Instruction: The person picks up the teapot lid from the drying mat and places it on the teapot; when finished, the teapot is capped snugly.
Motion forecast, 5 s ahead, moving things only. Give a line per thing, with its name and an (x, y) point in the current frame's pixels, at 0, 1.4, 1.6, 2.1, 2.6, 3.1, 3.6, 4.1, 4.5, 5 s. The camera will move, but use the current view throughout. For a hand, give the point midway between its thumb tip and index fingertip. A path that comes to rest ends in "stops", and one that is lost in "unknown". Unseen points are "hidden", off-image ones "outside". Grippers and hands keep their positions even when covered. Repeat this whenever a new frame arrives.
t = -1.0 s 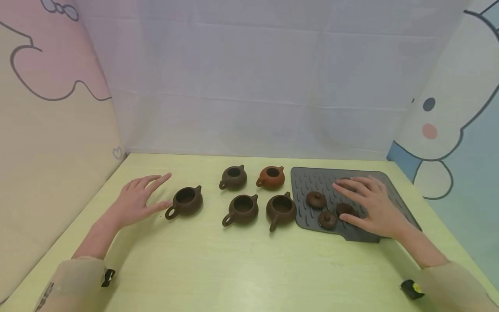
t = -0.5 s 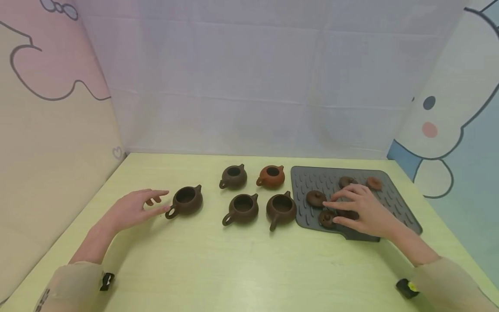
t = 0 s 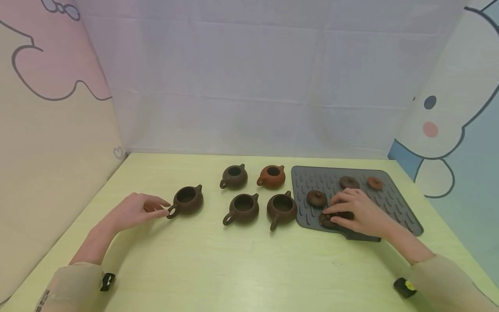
small dark brown teapot lid: (327, 220) (319, 202) (311, 202) (283, 203) (258, 202) (233, 201) (210, 200) (187, 196) stops
right hand: (327, 217) (316, 201) (311, 198) (284, 199) (258, 197) (232, 197) (209, 196) (188, 192) (181, 190) (182, 189)

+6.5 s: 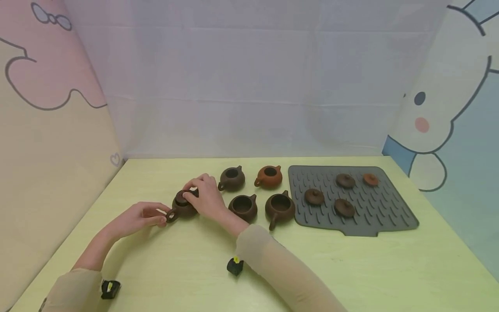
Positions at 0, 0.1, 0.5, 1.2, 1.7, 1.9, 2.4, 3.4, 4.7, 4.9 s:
small dark brown teapot lid: (184, 197) (184, 194) (195, 186) (223, 182) (242, 188) (251, 192) (271, 200) (308, 214) stops
right hand: (182, 193) (183, 190) (194, 183) (222, 179) (242, 186) (251, 190) (270, 199) (306, 211) (313, 193) (310, 190)

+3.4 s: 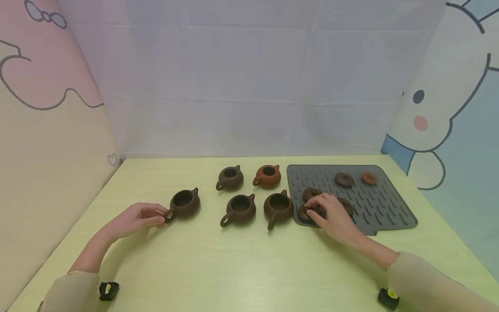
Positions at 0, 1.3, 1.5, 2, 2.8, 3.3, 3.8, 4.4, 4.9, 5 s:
brown teapot lid: (312, 195) (311, 195) (309, 192) (290, 186) (243, 185) (214, 188) (193, 193) (184, 197) stops
right hand: (305, 210) (312, 192) (309, 190) (290, 182) (240, 180) (211, 185) (190, 188) (181, 191) (178, 192) (177, 193)

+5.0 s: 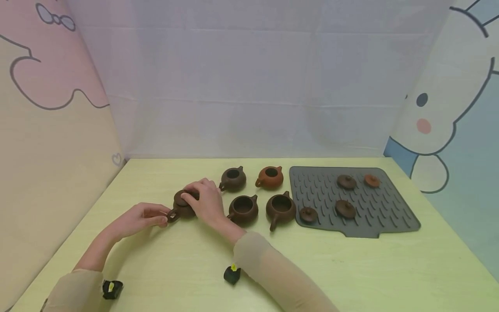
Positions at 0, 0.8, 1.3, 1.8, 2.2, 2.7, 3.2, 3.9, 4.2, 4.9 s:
left hand: (167, 217) (168, 218) (170, 218) (167, 218) (171, 219) (200, 209) (219, 215) (226, 219) stops
right hand: (181, 192) (181, 193) (183, 197) (204, 205) (226, 208) (255, 211) (278, 208) (306, 201) (321, 195) (343, 198)

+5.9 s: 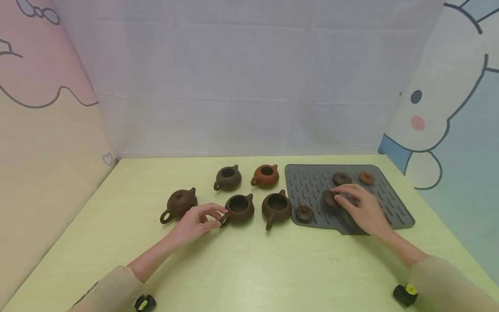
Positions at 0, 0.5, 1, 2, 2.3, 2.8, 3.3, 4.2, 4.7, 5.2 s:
dark brown teapot lid: (332, 198) (311, 194) (285, 197) (242, 200) (239, 202) stops
left hand: (223, 219) (223, 219) (223, 218) (223, 218) (223, 219) (223, 218) (223, 218) (224, 217) (244, 221) (263, 228)
right hand: (332, 194) (311, 191) (287, 194) (241, 195) (237, 196) (236, 200) (236, 200) (242, 196) (263, 185) (285, 178)

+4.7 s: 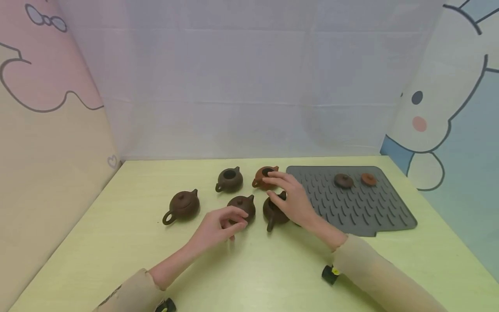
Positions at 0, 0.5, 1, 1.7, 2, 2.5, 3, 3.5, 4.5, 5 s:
dark brown teapot lid: (344, 181) (344, 181) (344, 181) (344, 181) (343, 180) (342, 179) (324, 175) (296, 183) (276, 204) (277, 204)
left hand: (245, 222) (264, 228) (267, 225) stops
right hand: (264, 186) (286, 179) (313, 170) (342, 168) (345, 174) (344, 173) (326, 171) (296, 181) (276, 200) (276, 200)

